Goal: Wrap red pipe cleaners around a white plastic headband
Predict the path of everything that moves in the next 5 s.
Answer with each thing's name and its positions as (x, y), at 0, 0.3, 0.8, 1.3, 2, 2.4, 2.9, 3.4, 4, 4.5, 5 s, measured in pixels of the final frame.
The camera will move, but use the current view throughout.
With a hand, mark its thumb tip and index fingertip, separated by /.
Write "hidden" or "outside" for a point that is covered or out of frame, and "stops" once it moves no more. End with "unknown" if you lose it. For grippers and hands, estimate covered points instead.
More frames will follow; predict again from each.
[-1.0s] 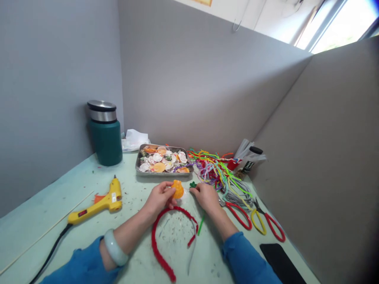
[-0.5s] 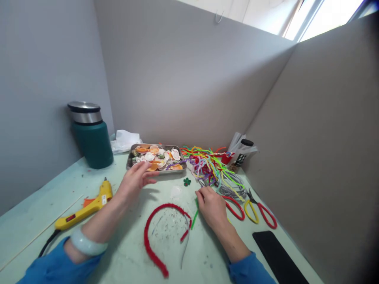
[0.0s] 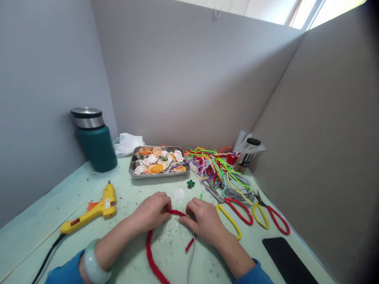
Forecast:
white headband partly wrapped in red pipe cleaner: (169, 211) (172, 200) (174, 185) (163, 207) (154, 237) (152, 239) (153, 241) (154, 237) (154, 236) (154, 231) (155, 229)
left hand: (169, 214)/(169, 212) (173, 198)/(172, 200) (170, 189)/(169, 186) (180, 207)/(185, 206) (184, 211)/(185, 213) (181, 212)/(184, 214) (185, 212)/(184, 211) (182, 206)/(185, 207) (182, 203)/(183, 208) (177, 195)/(176, 203) (177, 195)/(174, 199)
right hand: (182, 218)/(189, 216) (187, 207)/(189, 213) (195, 194)/(190, 198) (186, 205)/(182, 212) (189, 202)/(189, 208) (188, 213)/(186, 217) (189, 203)/(190, 209) (187, 206)/(186, 211) (183, 213)/(183, 220) (187, 209)/(184, 207) (186, 211)/(183, 211)

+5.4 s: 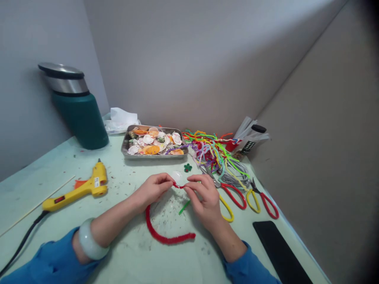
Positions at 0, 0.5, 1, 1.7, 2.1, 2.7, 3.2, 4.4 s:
white headband partly wrapped in red pipe cleaner: (147, 213) (144, 219) (142, 223) (150, 213) (150, 213) (147, 205) (146, 209) (148, 213)
left hand: (178, 182)/(174, 185) (182, 193)/(179, 199) (177, 199)/(176, 202) (177, 185)/(174, 187) (178, 184)/(179, 185) (172, 175)/(170, 178) (174, 177)/(168, 182) (181, 184)/(174, 191)
right hand: (189, 188)/(184, 188) (190, 184)/(187, 188) (189, 185)/(187, 189) (184, 190)/(182, 195) (176, 201)/(175, 207) (193, 185)/(187, 181) (177, 195)/(175, 196) (181, 200)/(175, 199)

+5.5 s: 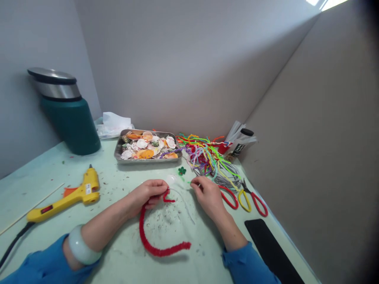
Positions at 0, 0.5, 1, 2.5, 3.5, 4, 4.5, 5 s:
white headband partly wrapped in red pipe cleaner: (142, 217) (143, 216) (144, 214) (142, 221) (142, 226) (145, 224) (145, 218) (144, 213)
short green pipe cleaner: (189, 186) (192, 173) stops
left hand: (170, 187)/(164, 192) (173, 188)/(166, 193) (173, 186)/(167, 191) (175, 194)/(172, 200) (172, 199)/(169, 204) (173, 195)/(174, 194) (174, 185)/(172, 190) (168, 179)/(166, 186)
right hand: (194, 185)/(192, 187) (195, 176)/(191, 172) (173, 206)/(168, 191) (178, 190)/(178, 197) (178, 189)/(179, 196) (177, 191)/(177, 200) (177, 190)/(174, 196) (192, 178)/(183, 181)

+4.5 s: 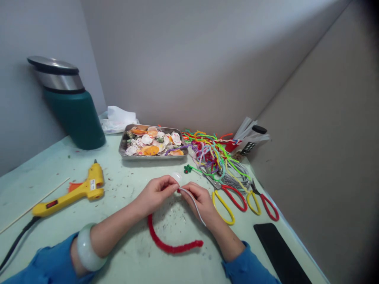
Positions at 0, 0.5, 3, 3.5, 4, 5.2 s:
left hand: (180, 185)/(177, 190) (174, 177)/(171, 184) unknown
right hand: (183, 190)/(180, 196) (199, 177)/(189, 180) (221, 252)/(214, 246) (199, 203)/(194, 199) (181, 197)/(181, 195) (190, 191)/(186, 195)

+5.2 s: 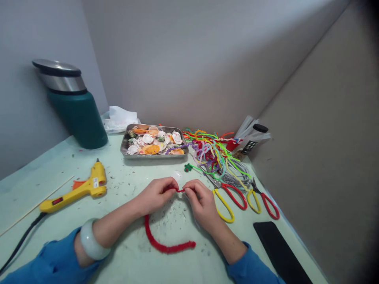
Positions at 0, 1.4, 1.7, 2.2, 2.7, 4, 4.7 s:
left hand: (176, 190)/(177, 193) (181, 194)/(186, 194) (180, 187)/(180, 193) (177, 181)/(179, 190) (177, 192)/(178, 196) (176, 188)/(178, 189) (175, 188)/(178, 191)
right hand: (189, 189)/(185, 193) (183, 190)/(182, 197) (186, 187)/(181, 191) (182, 193)/(178, 188) (184, 194)/(178, 188) (187, 188)/(184, 186) (187, 189)/(182, 189)

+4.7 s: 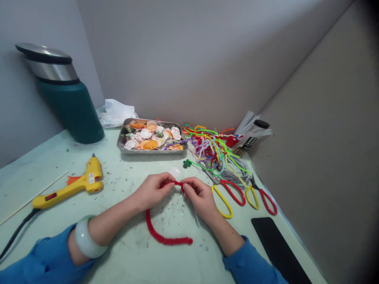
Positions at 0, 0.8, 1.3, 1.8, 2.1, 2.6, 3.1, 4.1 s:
white headband partly wrapped in red pipe cleaner: (148, 213) (148, 215) (148, 217) (146, 212) (146, 212) (147, 214) (146, 213) (143, 220)
left hand: (174, 184)/(176, 187) (174, 186)/(177, 187) (174, 187)/(177, 189) (177, 181)/(177, 185) (178, 180)/(175, 185) (175, 182)/(173, 190) (177, 183)/(175, 190) (179, 192)/(177, 198)
right hand: (185, 185)/(181, 185) (185, 186)/(180, 185) (183, 187)/(180, 186) (186, 183)/(182, 183) (187, 184)/(181, 188) (186, 192)/(177, 187) (184, 195)/(178, 192) (185, 186)/(185, 184)

